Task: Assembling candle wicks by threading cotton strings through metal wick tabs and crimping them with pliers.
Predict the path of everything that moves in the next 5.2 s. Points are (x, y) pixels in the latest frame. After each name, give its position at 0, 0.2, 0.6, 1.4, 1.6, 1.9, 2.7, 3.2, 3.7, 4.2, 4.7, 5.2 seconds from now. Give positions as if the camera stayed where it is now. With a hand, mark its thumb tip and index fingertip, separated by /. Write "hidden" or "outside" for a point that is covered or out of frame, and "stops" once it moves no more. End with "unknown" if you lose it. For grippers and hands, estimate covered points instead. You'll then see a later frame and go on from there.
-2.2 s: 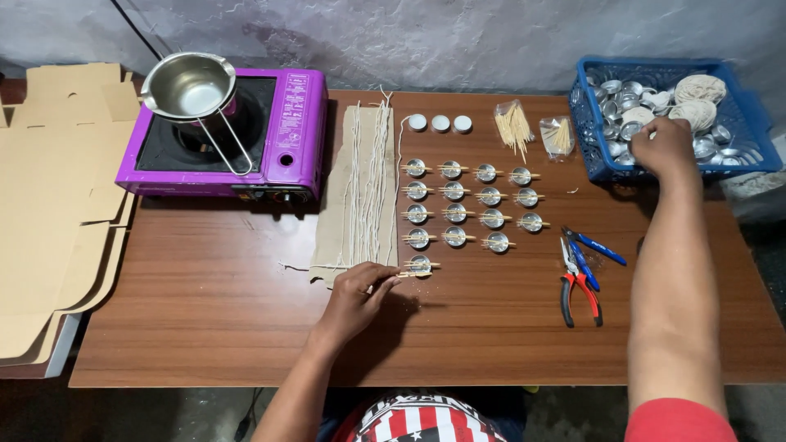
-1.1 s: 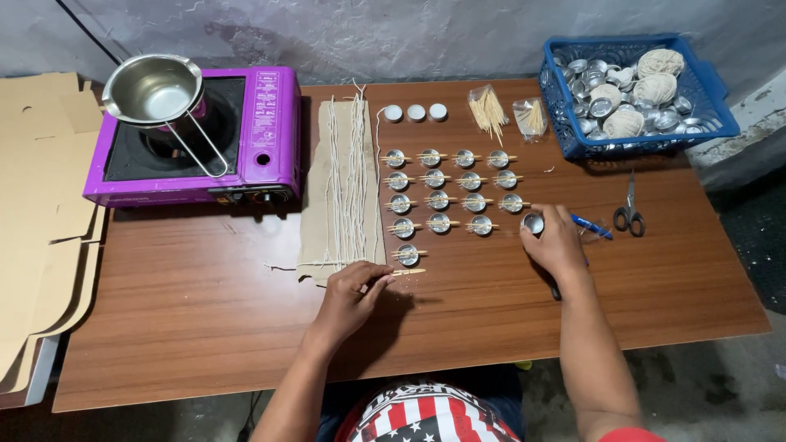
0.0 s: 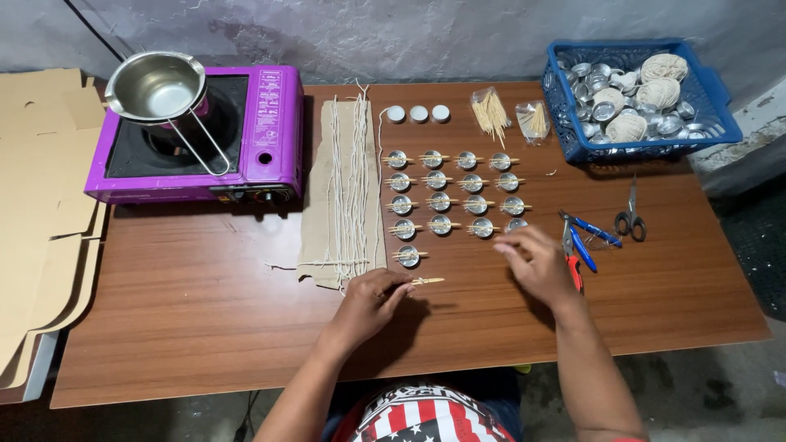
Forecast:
toothpick wick holder: (424, 281) (435, 284) (431, 286) (524, 226) stops
black-handled scissors: (630, 215) (630, 215) (630, 215) (630, 215) (630, 215) (630, 215) (630, 215) (630, 215) (630, 215) (636, 208) (643, 211) (613, 208)
long white cotton string: (321, 264) (321, 264) (321, 264) (321, 264) (321, 264) (321, 264) (325, 264) (324, 264) (288, 274) (286, 276) (276, 291) (297, 281)
left hand: (409, 286)/(412, 281) (420, 288)/(423, 282) (422, 289)/(424, 284) (403, 279)/(403, 274) (404, 278)/(403, 274) (402, 278)/(402, 275) (337, 259)/(345, 248) (340, 268)/(345, 261) (339, 263)/(340, 258) (339, 260)/(340, 249) (329, 259)/(338, 249) (361, 264)/(360, 258)
right hand: (496, 251)/(494, 244) (457, 286)/(452, 280) (443, 289)/(437, 283) (532, 233)/(531, 227) (533, 231)/(530, 225) (532, 229)/(530, 224) (543, 229)/(541, 221) (565, 247)/(564, 241) (650, 227)/(650, 223) (626, 223)/(642, 217) (631, 226)/(642, 223) (596, 234)/(605, 212)

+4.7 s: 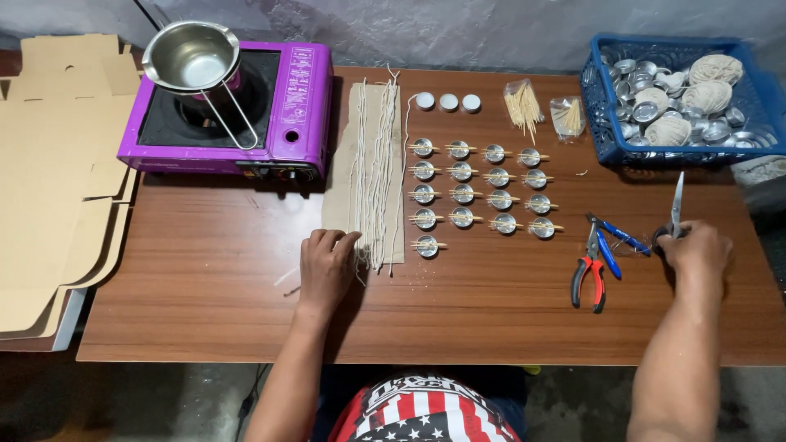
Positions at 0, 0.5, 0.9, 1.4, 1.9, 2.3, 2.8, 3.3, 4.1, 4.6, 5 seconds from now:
black-handled scissors: (675, 221) (646, 215) (470, 307) (443, 310) (443, 313) (442, 315) (444, 315) (444, 315) (446, 315) (445, 314) (452, 312)
long white cotton string: (293, 271) (315, 263) (344, 276) (356, 295) (357, 297) (357, 303) (356, 305) (355, 304) (354, 305) (353, 304) (340, 279)
left hand: (347, 244)/(357, 234) (379, 251)/(379, 245) (405, 270)/(405, 268) (424, 282)/(419, 280) (424, 285)/(419, 284) (423, 287)/(416, 291) (426, 287)/(419, 294) (426, 287)/(421, 293) (427, 287)/(426, 293) (427, 285)/(421, 298) (405, 273)/(406, 271)
right hand: (660, 236)/(672, 233) (624, 240)/(636, 219) (466, 325)/(465, 309) (440, 329)/(442, 321) (437, 332)/(440, 326) (438, 336)/(441, 328) (437, 335)/(443, 330) (438, 335)/(444, 329) (437, 336)/(445, 329) (437, 332)/(445, 326) (446, 332)/(441, 295)

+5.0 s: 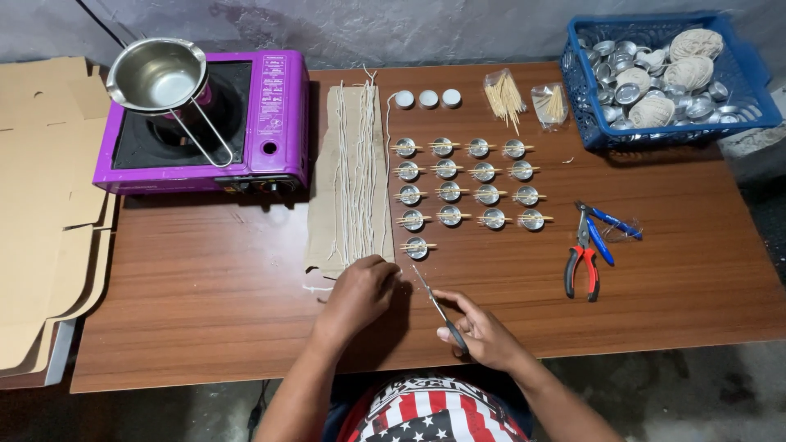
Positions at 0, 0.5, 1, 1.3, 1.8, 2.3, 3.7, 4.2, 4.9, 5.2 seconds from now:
black-handled scissors: (443, 314) (506, 282) (666, 207) (670, 199) (661, 201) (656, 201) (654, 197) (651, 200) stops
long white cotton string: (329, 289) (303, 262) (331, 261) stops
short white wick piece: (426, 287) (426, 287) (429, 293) (431, 296) (434, 301) (433, 295) hidden hidden (420, 294) (420, 294)
left hand: (394, 277)/(395, 275) (360, 253)/(367, 245) (421, 296)/(429, 296) (415, 297)/(427, 296) (422, 297)/(430, 293) (412, 296)/(419, 296) (414, 297)/(420, 297) (407, 305)/(422, 292) (369, 222)/(366, 225) (356, 224)/(349, 240)
right hand: (439, 334)/(432, 297) (505, 297)/(504, 266) (655, 234)/(667, 215) (656, 219)/(670, 207) (657, 217)/(665, 203) (653, 216)/(665, 201) (651, 215)/(664, 200) (648, 214)/(659, 205) (615, 200)/(618, 189) (571, 176)/(572, 167)

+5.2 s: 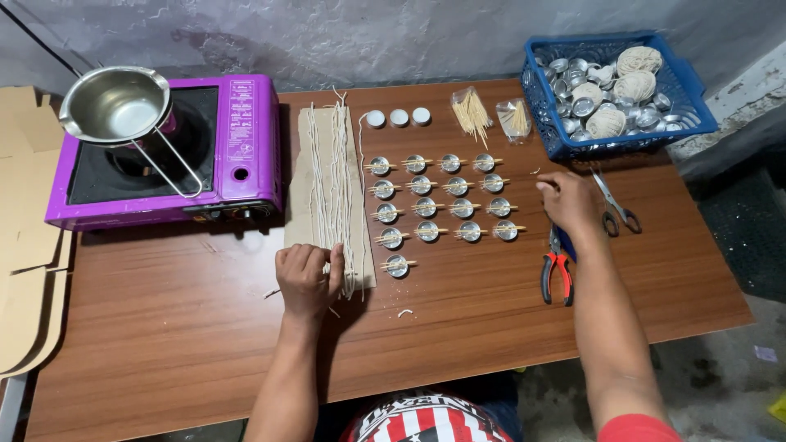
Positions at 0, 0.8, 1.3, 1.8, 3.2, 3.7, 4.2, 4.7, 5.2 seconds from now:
pair of wooden toothpicks: hidden hidden hidden (495, 151) (390, 263) (391, 274) (394, 276) (403, 283) (403, 285)
left hand: (335, 246)/(329, 264) (335, 244)/(330, 247) (337, 244)/(331, 244) (336, 244)/(331, 244) (384, 263)/(382, 253) (386, 264)/(380, 253) (386, 265)/(378, 255) (397, 289)/(399, 283) (391, 288)/(390, 286)
right hand: (539, 186)/(539, 178) (487, 133)/(488, 133) (485, 134)/(490, 137) (495, 145)/(499, 146) (401, 273)/(398, 267) (401, 280)/(398, 274) (404, 279)/(398, 275) (407, 283)/(405, 282) (407, 295)/(405, 286)

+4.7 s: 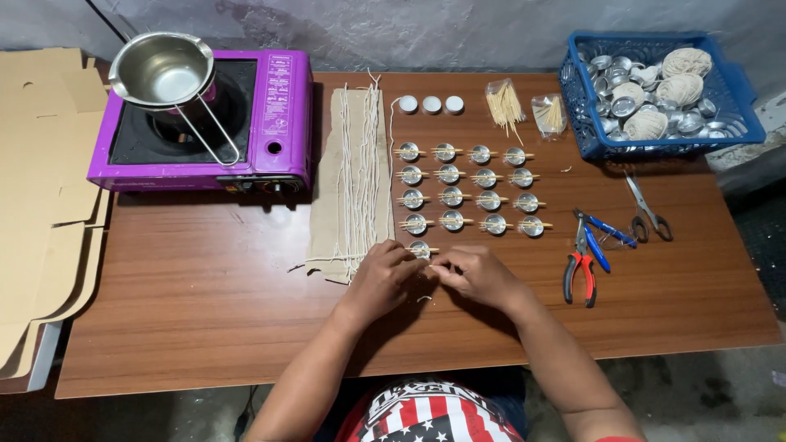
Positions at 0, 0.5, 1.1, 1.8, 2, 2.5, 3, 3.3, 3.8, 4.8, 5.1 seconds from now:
pair of wooden toothpicks: (429, 266) (428, 268) (413, 262) (407, 244) (407, 243) (407, 244) (406, 245) (406, 246) (406, 245) (408, 253) (434, 288)
tangle of thin wire: (614, 239) (614, 239) (614, 239) hidden hidden hidden hidden (627, 246) (612, 247) (556, 257) (487, 282)
left hand: (422, 272)/(425, 266) (416, 270)/(414, 269) (412, 263)/(413, 261) (403, 247)/(402, 243) (403, 247)/(403, 243) (403, 248)/(403, 243) (403, 247)/(402, 243) (402, 250)/(400, 243) (401, 251)/(400, 244) (407, 258)/(407, 253) (431, 286)/(433, 284)
right hand: (433, 266)/(431, 266) (432, 279)/(430, 270) (433, 295)/(432, 289) (607, 232)/(610, 228) (602, 240)/(607, 235) (607, 236)/(620, 225) (609, 240)/(614, 232) (633, 237)/(643, 236) (624, 250)/(624, 255) (572, 234)/(577, 230) (484, 246)/(480, 240)

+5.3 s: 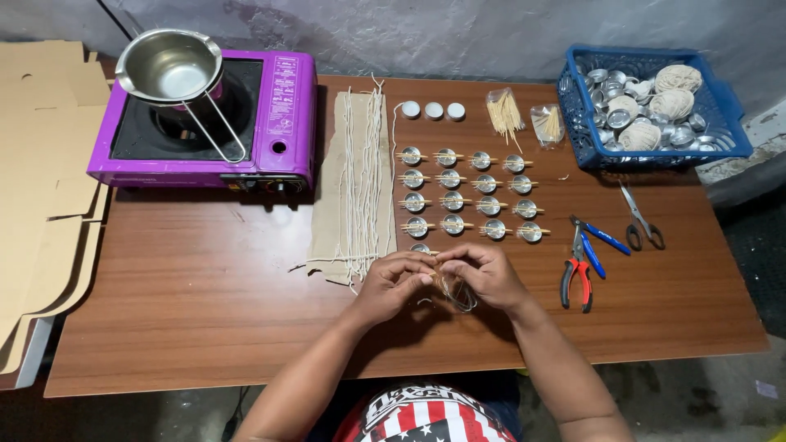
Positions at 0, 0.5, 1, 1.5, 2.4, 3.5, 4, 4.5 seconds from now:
pair of wooden toothpicks: (435, 273) (430, 269) (419, 263) (432, 267) (435, 270) (438, 276) (444, 303) (439, 297)
tangle of thin wire: (458, 292) (445, 300) (446, 311) (448, 313) hidden hidden hidden hidden
left hand: (432, 278)/(434, 275) (425, 269)/(427, 267) (417, 262)/(419, 259) (427, 268)/(428, 265) (435, 275)/(436, 270) (434, 278)/(434, 277) (437, 303)/(434, 304) (434, 302)/(431, 301)
right hand: (444, 263)/(443, 256) (433, 287)/(445, 262) (435, 285)/(431, 291) (428, 275)/(431, 272) (444, 263)/(439, 259) (439, 287)/(438, 279) (446, 295)/(447, 299) (445, 294)/(447, 295)

